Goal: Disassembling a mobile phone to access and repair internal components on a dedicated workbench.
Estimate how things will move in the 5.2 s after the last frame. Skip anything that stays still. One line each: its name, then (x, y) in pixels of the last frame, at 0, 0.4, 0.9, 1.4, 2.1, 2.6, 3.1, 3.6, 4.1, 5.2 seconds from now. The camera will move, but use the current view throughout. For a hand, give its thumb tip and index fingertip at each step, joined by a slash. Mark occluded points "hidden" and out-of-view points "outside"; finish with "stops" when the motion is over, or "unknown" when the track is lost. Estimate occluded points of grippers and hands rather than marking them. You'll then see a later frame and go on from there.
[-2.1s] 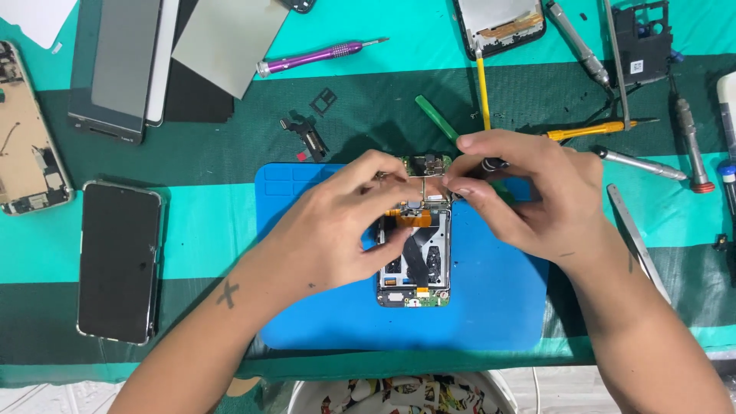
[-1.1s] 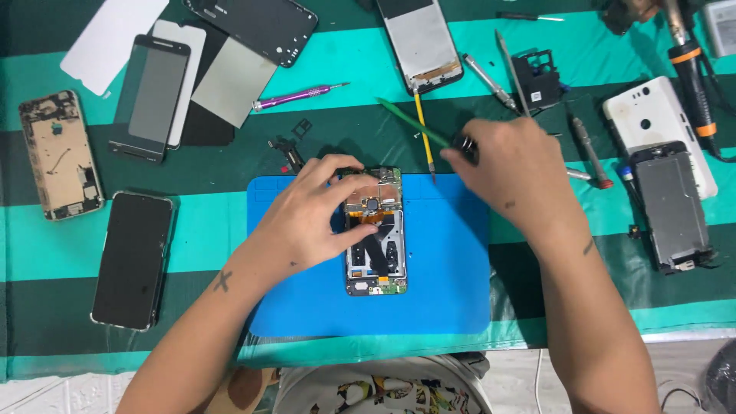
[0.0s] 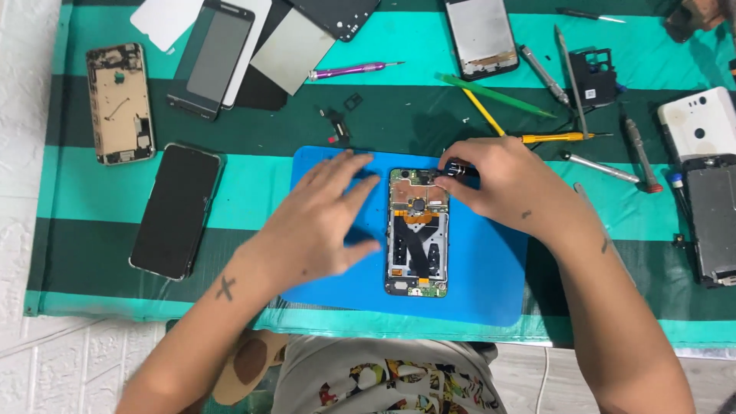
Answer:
black precision screwdriver: (455, 170) (451, 177) (444, 187) (526, 249) (543, 247) (571, 215) (565, 196) (527, 226) (540, 228) hidden
opened phone with exposed circuit board: (417, 232) (417, 239) (409, 251) (437, 237) stops
blue silicone work mat: (405, 236) (409, 235) (408, 231) (410, 231) (424, 228) (426, 227) (436, 218) (436, 217) (435, 219) (437, 213)
green plastic pry tool: (497, 95) (497, 95) (497, 95) (497, 95) (497, 95) (497, 95) (497, 95) (497, 95) (497, 95) (491, 79)
orange-yellow screwdriver: (554, 138) (554, 138) (554, 138) (554, 138) (554, 138) (554, 138) (554, 138) (554, 138) (554, 138) (570, 107)
blue-handled screwdriver: (549, 187) (549, 187) (549, 187) (549, 187) (549, 187) (576, 183) (570, 178) (569, 183) (569, 183) (613, 121)
metal tweezers: (584, 198) (584, 198) (584, 198) (584, 198) (584, 198) (584, 198) (584, 198) (584, 198) (584, 198) (611, 262)
silver precision screwdriver: (601, 168) (601, 168) (601, 168) (601, 168) (601, 168) (601, 168) (601, 168) (601, 168) (601, 168) (633, 130)
long thin metal file: (572, 80) (572, 80) (572, 80) (572, 80) (572, 80) (572, 80) (572, 80) (572, 80) (572, 80) (571, 49)
left hand: (371, 247)/(375, 183) (382, 245)/(381, 182) (386, 229)/(383, 169) (349, 259)/(341, 196) (381, 251)/(365, 189) (392, 248)/(374, 180) (404, 236)/(384, 170) (414, 239)/(403, 165) (386, 240)/(383, 174) (509, 119)/(523, 116)
right hand: (447, 181)/(441, 167) (439, 194)/(446, 172) (426, 214)/(442, 197) (500, 248)/(501, 204) (525, 232)/(527, 202) (537, 203)/(573, 218) (547, 191)/(569, 197) (514, 202)/(521, 169) (538, 202)/(545, 189) (579, 174)/(557, 136)

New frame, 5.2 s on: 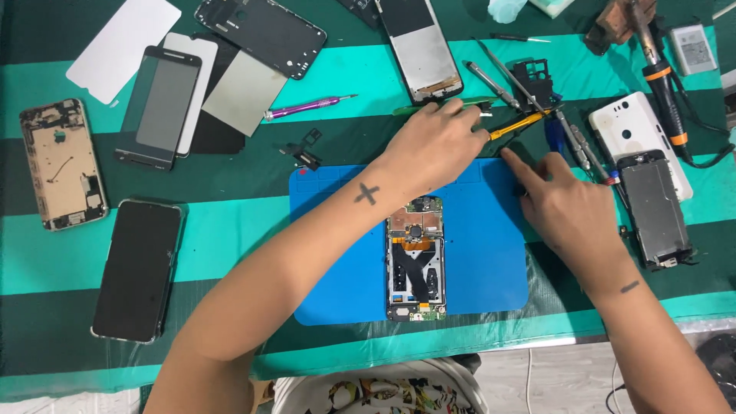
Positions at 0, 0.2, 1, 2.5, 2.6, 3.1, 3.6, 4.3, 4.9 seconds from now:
black precision screwdriver: hidden hidden (448, 186) (409, 225) (410, 226) (397, 226) hidden hidden (405, 228)
orange-yellow screwdriver: (516, 125) (517, 121) (510, 109) stops
metal tweezers: (572, 264) (577, 271) (576, 235) stops
long thin metal file: (509, 76) (505, 75) (485, 101) stops
gray metal screwdriver: (492, 85) (488, 84) (475, 92) stops
left hand: (464, 140)/(476, 137) (480, 142)/(481, 142) (385, 246)/(395, 228) (381, 254)/(387, 230) (379, 253)/(387, 229) (381, 251)/(392, 228) (393, 242)/(400, 240) (405, 246)/(403, 219) (400, 242)/(411, 219)
right hand: (533, 183)/(508, 152) (542, 171)/(514, 131) (432, 205)/(428, 191) (408, 237)/(417, 220) (409, 236)/(418, 223) (397, 243)/(400, 221) (410, 231)/(398, 222) (400, 240)/(391, 224) (411, 226)/(395, 221)

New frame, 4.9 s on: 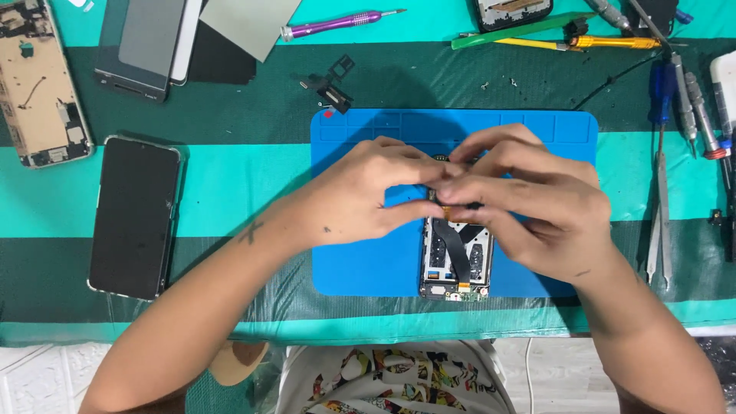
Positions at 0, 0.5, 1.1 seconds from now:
black precision screwdriver: (462, 204) (462, 190) (492, 182)
left hand: (444, 216)/(461, 187) (434, 209)/(455, 181) (426, 224)/(441, 203)
right hand: (470, 202)/(448, 192) (470, 191)/(444, 177) (497, 189)/(497, 158)

